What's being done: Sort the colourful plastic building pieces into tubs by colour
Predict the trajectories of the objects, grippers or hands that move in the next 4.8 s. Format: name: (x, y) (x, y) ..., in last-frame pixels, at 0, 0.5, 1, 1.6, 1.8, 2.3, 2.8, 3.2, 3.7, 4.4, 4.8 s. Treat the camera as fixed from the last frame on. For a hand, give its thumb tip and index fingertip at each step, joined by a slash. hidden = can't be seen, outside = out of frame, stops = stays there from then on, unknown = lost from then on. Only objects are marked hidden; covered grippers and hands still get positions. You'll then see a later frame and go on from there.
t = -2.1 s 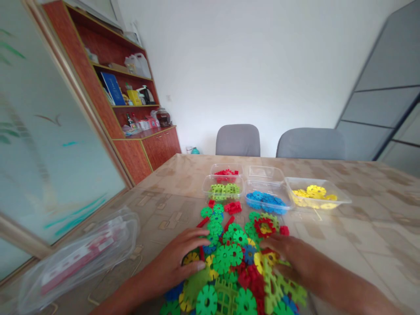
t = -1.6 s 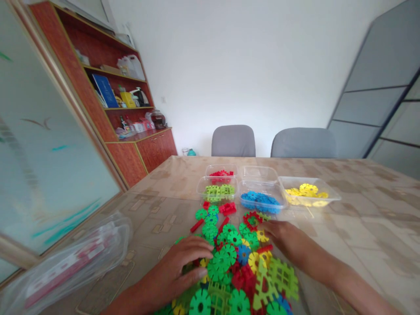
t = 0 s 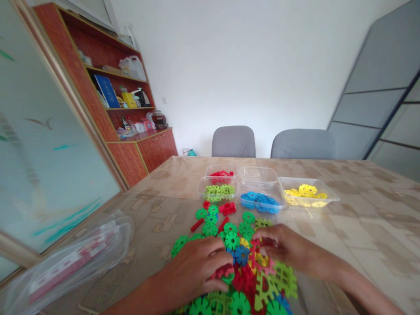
bunch of red gear pieces: (224, 272) (222, 279) (242, 250) (249, 201) (240, 171) hidden hidden hidden hidden hidden hidden
left hand: (228, 297)/(230, 268) (220, 312)/(232, 266) (240, 277)/(241, 216) (206, 222)/(212, 199) (195, 213)/(200, 196) (191, 217)/(196, 211) (197, 232)/(205, 230) (206, 230)/(213, 230) (206, 222)/(213, 216) (232, 220)/(236, 211) (232, 222)/(235, 210)
right hand: (263, 250)/(258, 255) (257, 244)/(256, 252) (248, 244)/(245, 239) (247, 194)/(250, 195) (240, 165)/(240, 168) (246, 181)/(242, 182) (255, 243)/(246, 245) (251, 283)/(239, 267) (248, 244)/(244, 250) (261, 233)/(258, 242) (261, 232)/(257, 239)

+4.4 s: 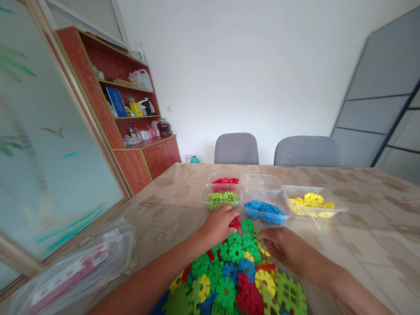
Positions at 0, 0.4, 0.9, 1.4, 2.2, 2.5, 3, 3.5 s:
bunch of small red blocks: (235, 223) (236, 224) (238, 225) (235, 217) (232, 226) (230, 217) (230, 228) (229, 186)
left hand: (235, 230)/(239, 221) (235, 233)/(238, 219) (238, 234)/(240, 224) (235, 221)/(239, 218) (230, 235)/(237, 233) (228, 222)/(236, 222) (227, 237)/(232, 232) (230, 190)/(229, 188)

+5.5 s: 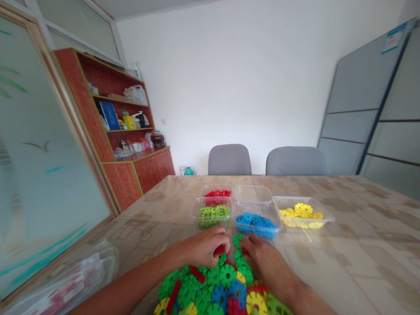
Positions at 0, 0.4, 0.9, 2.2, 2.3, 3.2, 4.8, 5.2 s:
bunch of red sticks: (219, 250) (222, 237) (217, 183) hidden hidden hidden hidden hidden
left hand: (213, 258)/(226, 257) (214, 242)/(224, 235) (224, 182)/(223, 178) (176, 264)/(182, 254) (176, 278)/(183, 259) outside outside/(203, 294) outside/(208, 297)

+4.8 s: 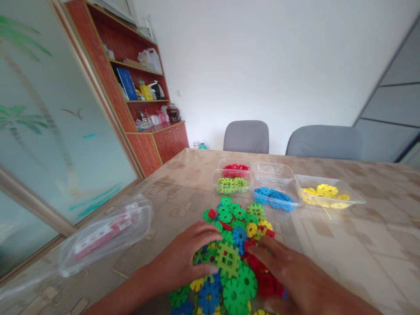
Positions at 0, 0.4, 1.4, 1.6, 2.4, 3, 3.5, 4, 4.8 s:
solid lime green square plate: hidden hidden (185, 268) hidden hidden (216, 276) (218, 282) (203, 255) (207, 256)
lime green square lattice: (227, 260) (227, 260) (227, 260) (227, 260) (227, 260) (245, 273) (249, 278) (255, 274) (259, 270)
left hand: (220, 270)/(225, 241) (216, 262)/(231, 244) outside (224, 300)/(240, 263) unknown
right hand: (267, 296)/(246, 251) (263, 262)/(249, 263) unknown

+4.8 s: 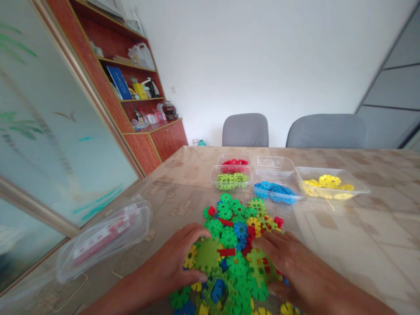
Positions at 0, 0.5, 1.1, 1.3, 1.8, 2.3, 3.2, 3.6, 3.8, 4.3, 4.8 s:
solid lime green square plate: (207, 255) (221, 293) (249, 254) (263, 228) (265, 170) (238, 174) stops
lime green square lattice: (262, 266) (263, 258) (261, 259) (260, 260) (260, 260) (260, 260) (260, 260) (256, 269) (254, 275) stops
left hand: (207, 275)/(211, 238) outside/(234, 281) (255, 289)/(251, 236) (233, 252)/(237, 218) (202, 222)/(207, 211) (202, 223)/(207, 211) (211, 230)/(216, 215) (221, 221)/(227, 219) (223, 231)/(230, 225) (232, 247)/(236, 248) (232, 238)/(234, 238)
right hand: (281, 286)/(253, 256) (276, 273)/(252, 238) (254, 252)/(253, 253) (267, 223)/(271, 230) (267, 168)/(268, 170) (239, 168)/(240, 165) unknown

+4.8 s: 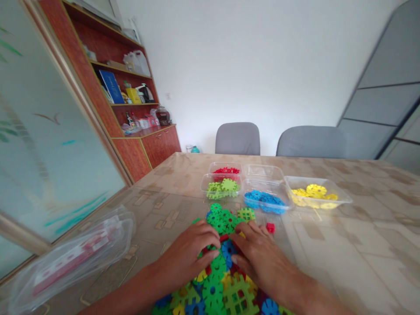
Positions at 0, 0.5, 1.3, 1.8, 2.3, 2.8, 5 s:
bunch of blue gear pieces: (228, 252) (238, 255) (272, 312) (240, 287) (258, 234) (261, 196) hidden
left hand: (221, 254)/(223, 254) (212, 256)/(216, 252) outside/(213, 301) (224, 276)/(220, 275) (216, 246)/(217, 256) (180, 275)/(197, 235) (185, 262)/(190, 249)
right hand: (233, 256)/(228, 247) (239, 250)/(241, 255) outside/(276, 313) (249, 296)/(254, 290) (259, 233)/(255, 231) (277, 197)/(271, 196) unknown

